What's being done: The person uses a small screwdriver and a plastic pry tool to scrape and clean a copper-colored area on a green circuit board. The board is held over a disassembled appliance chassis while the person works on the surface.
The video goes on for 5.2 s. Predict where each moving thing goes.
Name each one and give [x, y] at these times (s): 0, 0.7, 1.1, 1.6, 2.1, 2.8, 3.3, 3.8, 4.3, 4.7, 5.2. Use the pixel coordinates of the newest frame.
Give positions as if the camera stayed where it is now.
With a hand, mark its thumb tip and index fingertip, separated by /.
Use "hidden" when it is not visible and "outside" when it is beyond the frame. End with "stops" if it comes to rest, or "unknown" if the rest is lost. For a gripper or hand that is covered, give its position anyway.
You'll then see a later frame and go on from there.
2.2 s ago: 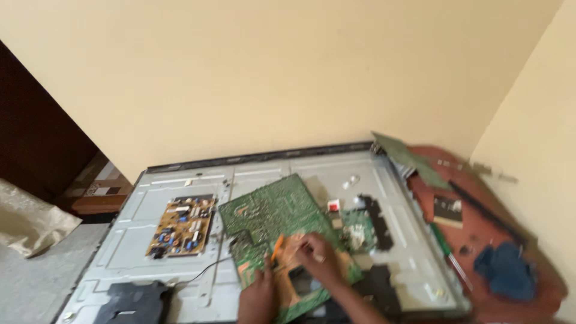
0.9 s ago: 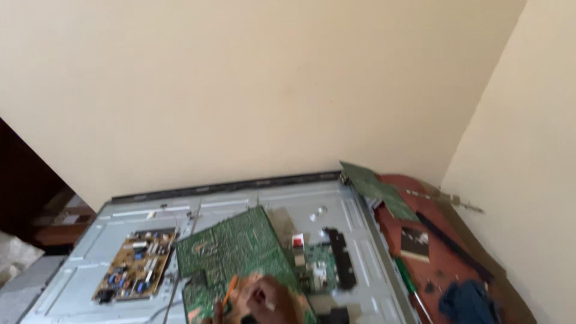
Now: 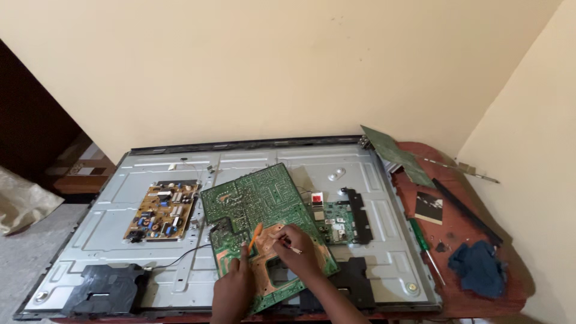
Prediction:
orange plastic brush-like pry tool: [253, 239] [252, 243] [251, 243] [252, 244] [254, 243] [254, 244] [255, 243] [254, 242] [251, 256] [260, 255] [270, 253]
small red and black screwdriver: [288, 245] [287, 249] [280, 256] [283, 259] [285, 258] [293, 254] [294, 255] [295, 250] [295, 250] [295, 251] [297, 247]
left hand: [246, 275]/[240, 246] [247, 274]/[241, 248] [252, 270]/[245, 251] [253, 273]/[244, 254] [254, 273]/[246, 254] [255, 274]/[246, 254] [255, 273]/[247, 254] [253, 272]/[244, 254] [249, 281]/[242, 259] [249, 280]/[248, 265] [270, 275]/[264, 260]
right hand: [274, 243]/[277, 242] [273, 249]/[278, 246] [270, 260]/[273, 250] [276, 262]/[276, 252] [279, 258]/[280, 250] [284, 251]/[286, 242] [285, 251]/[285, 242] [286, 246]/[287, 238] [286, 245]/[287, 238] [286, 246]/[287, 237] [289, 243]/[292, 236]

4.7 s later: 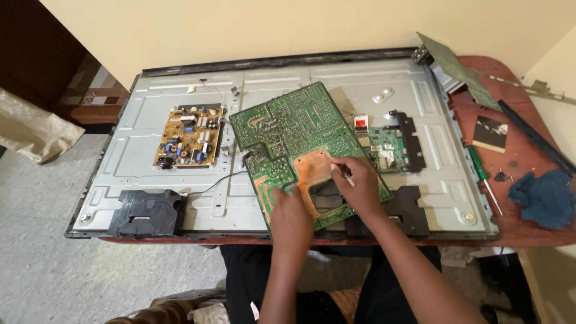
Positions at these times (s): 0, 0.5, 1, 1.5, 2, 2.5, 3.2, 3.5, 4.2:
orange plastic brush-like pry tool: [304, 178] [314, 176] [284, 158] [290, 155] stops
left hand: [295, 202]/[293, 188] [316, 197]/[308, 183] [282, 181]/[276, 167] [286, 178]/[281, 162] [287, 178]/[283, 162] stops
right hand: [334, 168]/[335, 159] [338, 164]/[340, 157] [336, 169]/[337, 169] [330, 176]/[330, 169] [331, 176]/[330, 172] [330, 173]/[332, 173] [331, 173]/[333, 173] [331, 173]/[334, 172] [331, 176]/[329, 170]

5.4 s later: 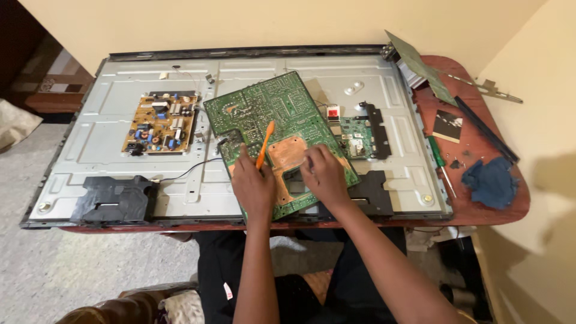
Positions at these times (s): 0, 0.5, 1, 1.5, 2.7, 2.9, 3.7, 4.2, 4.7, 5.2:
orange plastic brush-like pry tool: [264, 148] [261, 146] [261, 155] [271, 192] [274, 178] [274, 180] [273, 179] [254, 154] [271, 186] [262, 149]
small red and black screwdriver: [310, 165] [315, 162] [316, 161] [316, 161] [315, 160] [314, 160] [319, 160] stops
left hand: [260, 166]/[244, 146] [258, 174]/[256, 156] [253, 180]/[256, 163] [260, 202]/[267, 191] [274, 179]/[276, 178] [272, 182]/[275, 177] [265, 180]/[266, 165] [250, 170]/[250, 168] [261, 192]/[262, 190] [257, 165]/[253, 168]
right hand: [304, 161]/[305, 156] [310, 158]/[310, 150] [310, 158]/[311, 150] [309, 158]/[310, 150] [308, 158]/[310, 150] [309, 158]/[310, 150] [315, 153]/[315, 146] stops

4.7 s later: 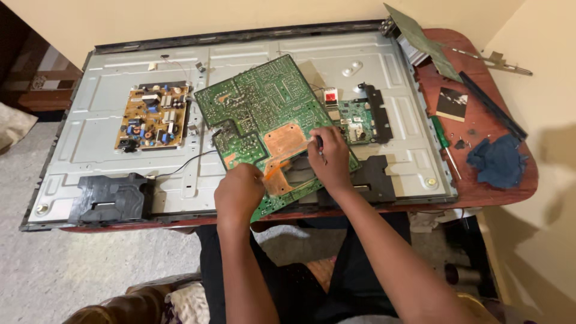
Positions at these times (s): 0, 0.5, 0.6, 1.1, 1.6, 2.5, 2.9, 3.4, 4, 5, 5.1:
orange plastic brush-like pry tool: [268, 175] [256, 138] [266, 155] [270, 146] [269, 139] [263, 132] stops
small red and black screwdriver: [320, 145] [321, 145] [320, 145] [311, 153] [314, 156] [307, 150] [291, 133] [305, 138] [294, 128] [292, 137] [295, 134]
left hand: [258, 182]/[260, 180] [251, 154]/[248, 158] [256, 162]/[253, 165] [262, 158]/[260, 160] [266, 154]/[262, 152] [263, 147]/[261, 156] [263, 147]/[261, 156] [262, 147]/[261, 155] [266, 147]/[262, 152] [264, 148]/[261, 146] [264, 149]/[261, 146]
right hand: [314, 139]/[313, 134] [315, 139]/[315, 132] [314, 139]/[314, 132] [302, 149]/[304, 147] [303, 149]/[304, 147] [301, 147]/[300, 131] [312, 147]/[299, 116] [298, 143]/[300, 127] [295, 134]/[289, 125] [297, 141]/[294, 137] [296, 140]/[291, 136]

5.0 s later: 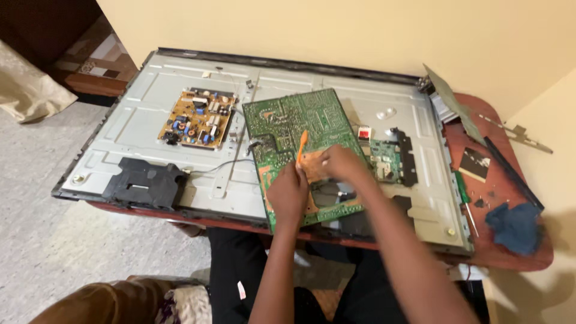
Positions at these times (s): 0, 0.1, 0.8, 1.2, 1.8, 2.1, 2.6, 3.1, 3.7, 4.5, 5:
orange plastic brush-like pry tool: [301, 151] [301, 151] [300, 151] [301, 154] [301, 150] [301, 151] [299, 150] [309, 175] [297, 172] [318, 167] [313, 163]
small red and black screwdriver: [322, 162] [325, 159] [321, 154] [318, 160] [328, 169] [329, 172] [327, 171] [338, 176] [342, 176] [349, 176] [352, 175]
left hand: [299, 166]/[295, 164] [299, 167]/[295, 164] [299, 167]/[296, 167] [300, 168]/[297, 170] [299, 168]/[289, 155] [300, 169]/[294, 159] [299, 174]/[294, 157] [294, 187]/[300, 175] [288, 183]/[293, 170] [313, 186]/[311, 168] [311, 184]/[310, 172]
right hand: [327, 167]/[324, 162] [326, 165]/[321, 161] [323, 161]/[321, 156] [315, 163]/[314, 160] [333, 174]/[327, 171] [340, 188]/[330, 173] [330, 184]/[328, 173] [333, 182]/[330, 171] [336, 178]/[333, 164] [342, 176]/[341, 161] [343, 176]/[341, 162]

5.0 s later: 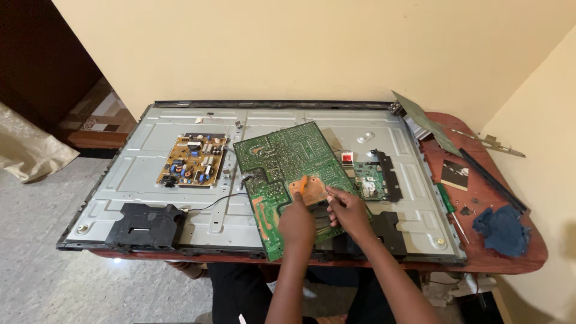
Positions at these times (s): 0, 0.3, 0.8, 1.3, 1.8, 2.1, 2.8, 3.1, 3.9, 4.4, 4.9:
orange plastic brush-like pry tool: [300, 191] [291, 192] [291, 201] [295, 206] [299, 204] [293, 197] [296, 196] [295, 195] [291, 194] [286, 190] [286, 190]
small red and black screwdriver: [337, 198] [337, 198] [336, 198] [336, 199] [335, 201] [335, 200] [323, 203] [323, 200] [336, 201] stops
left hand: [300, 210]/[298, 199] [290, 208]/[289, 201] [286, 214]/[289, 208] [283, 218]/[289, 211] [290, 216]/[293, 208] [286, 209]/[289, 203] [291, 207]/[291, 198] [291, 206]/[291, 198] [287, 202]/[290, 199] stops
right hand: [328, 200]/[326, 187] [328, 200]/[326, 187] [329, 199]/[327, 186] [328, 200]/[326, 187] [328, 201]/[326, 188] [327, 200]/[325, 187] [321, 206]/[319, 199] [321, 206]/[318, 201] [333, 205]/[330, 191] stops

